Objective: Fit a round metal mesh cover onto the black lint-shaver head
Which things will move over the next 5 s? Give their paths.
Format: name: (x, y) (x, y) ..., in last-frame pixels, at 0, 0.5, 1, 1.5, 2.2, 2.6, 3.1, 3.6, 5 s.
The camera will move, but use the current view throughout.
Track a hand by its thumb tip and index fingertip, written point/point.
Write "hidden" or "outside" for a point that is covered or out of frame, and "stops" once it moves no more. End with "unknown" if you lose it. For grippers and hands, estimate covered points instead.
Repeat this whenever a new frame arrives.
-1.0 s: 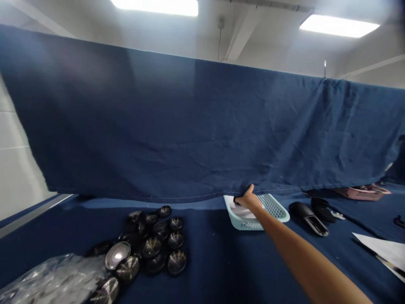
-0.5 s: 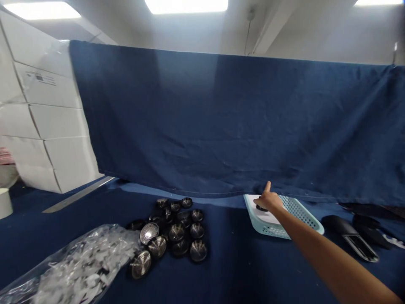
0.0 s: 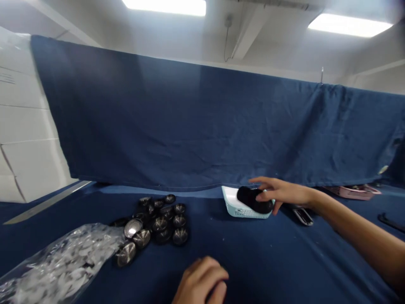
black lint shaver body: (254, 199) (235, 273) (234, 274) (227, 267) (223, 272) (222, 278) (229, 282) (233, 294) (232, 286)
right hand: (257, 198)/(249, 182) (242, 243)/(232, 236) (235, 245)/(228, 239) (237, 250)/(228, 241) (232, 257)/(222, 243) (231, 261)/(223, 241) (236, 256)/(230, 245) (240, 280)/(229, 261) (229, 255)/(227, 258)

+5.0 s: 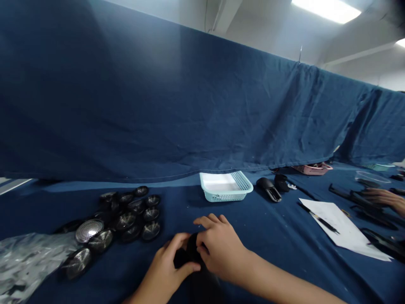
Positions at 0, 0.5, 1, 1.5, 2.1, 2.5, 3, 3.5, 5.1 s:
black lint shaver body: (202, 279) (204, 281) (201, 285) (201, 282) (203, 283) (205, 289) (205, 289) (205, 289) (204, 283)
left hand: (197, 264)/(193, 240) (199, 266)/(193, 241) (198, 266)/(194, 242) (199, 272)/(194, 245) (199, 274)/(193, 245) (200, 274)/(194, 244) (200, 275)/(194, 244) (200, 274)/(194, 243) (198, 266)/(195, 241)
right hand: (200, 248)/(199, 251) (201, 247)/(197, 252) (201, 247)/(199, 249) (199, 247)/(200, 242) stops

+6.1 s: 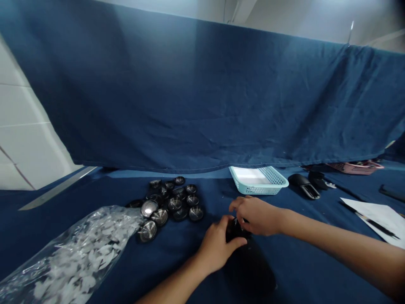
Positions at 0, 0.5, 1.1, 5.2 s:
black lint shaver body: (252, 257) (252, 257) (251, 257) (258, 251)

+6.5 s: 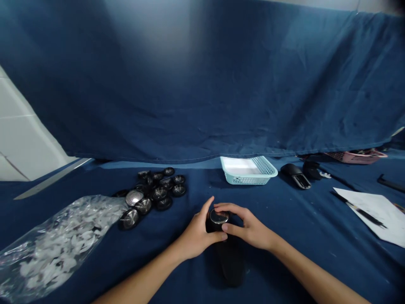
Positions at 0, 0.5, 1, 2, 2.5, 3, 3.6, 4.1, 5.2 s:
black lint shaver body: (228, 251) (228, 258) (220, 262) (219, 266) (219, 265) (209, 264) (202, 231) (196, 238) (197, 241)
round metal mesh cover with black rim: (219, 217) (221, 221) (221, 225) (221, 225) (220, 228) (218, 236) (205, 201) (205, 211) (203, 213)
left hand: (226, 237)/(214, 197) (226, 243)/(215, 198) (225, 248)/(215, 195) (226, 252)/(213, 197) (224, 252)/(215, 197) (216, 257)/(215, 197) (211, 220)/(198, 188) (204, 228)/(201, 190) (205, 231)/(201, 190)
right hand: (224, 228)/(216, 211) (221, 234)/(215, 218) (229, 236)/(208, 232) (222, 238)/(218, 233) (233, 239)/(209, 237) (230, 235)/(207, 251) (201, 213)/(203, 207) (213, 222)/(193, 218) (214, 219)/(191, 219)

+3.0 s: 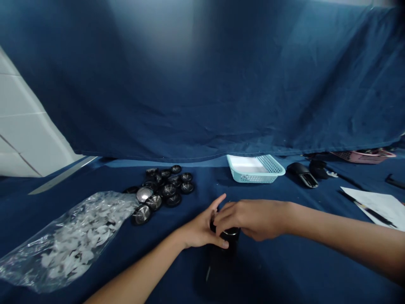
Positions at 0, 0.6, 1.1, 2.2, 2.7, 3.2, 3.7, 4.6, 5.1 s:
black lint shaver body: (223, 258) (213, 227) (207, 233) (209, 236) (208, 241) (215, 230) (216, 220) (234, 251) (236, 228)
round metal mesh cover with black rim: (231, 231) (215, 197) (216, 207) (214, 209) (218, 209) (215, 201) (206, 198) (219, 226) (199, 193)
left hand: (229, 251)/(225, 194) (221, 216)/(207, 185) (215, 224)/(209, 187) (216, 226)/(209, 187) (218, 236)/(213, 190) (218, 222)/(207, 188) (214, 208)/(204, 187) (226, 232)/(220, 212) (205, 195)/(202, 187)
right hand: (243, 231)/(221, 245) (212, 209)/(213, 203) (224, 218)/(204, 214) (225, 215)/(203, 215) (212, 221)/(219, 213) (211, 212)/(218, 207) (217, 196)/(215, 186) (231, 212)/(219, 210) (242, 201)/(229, 202)

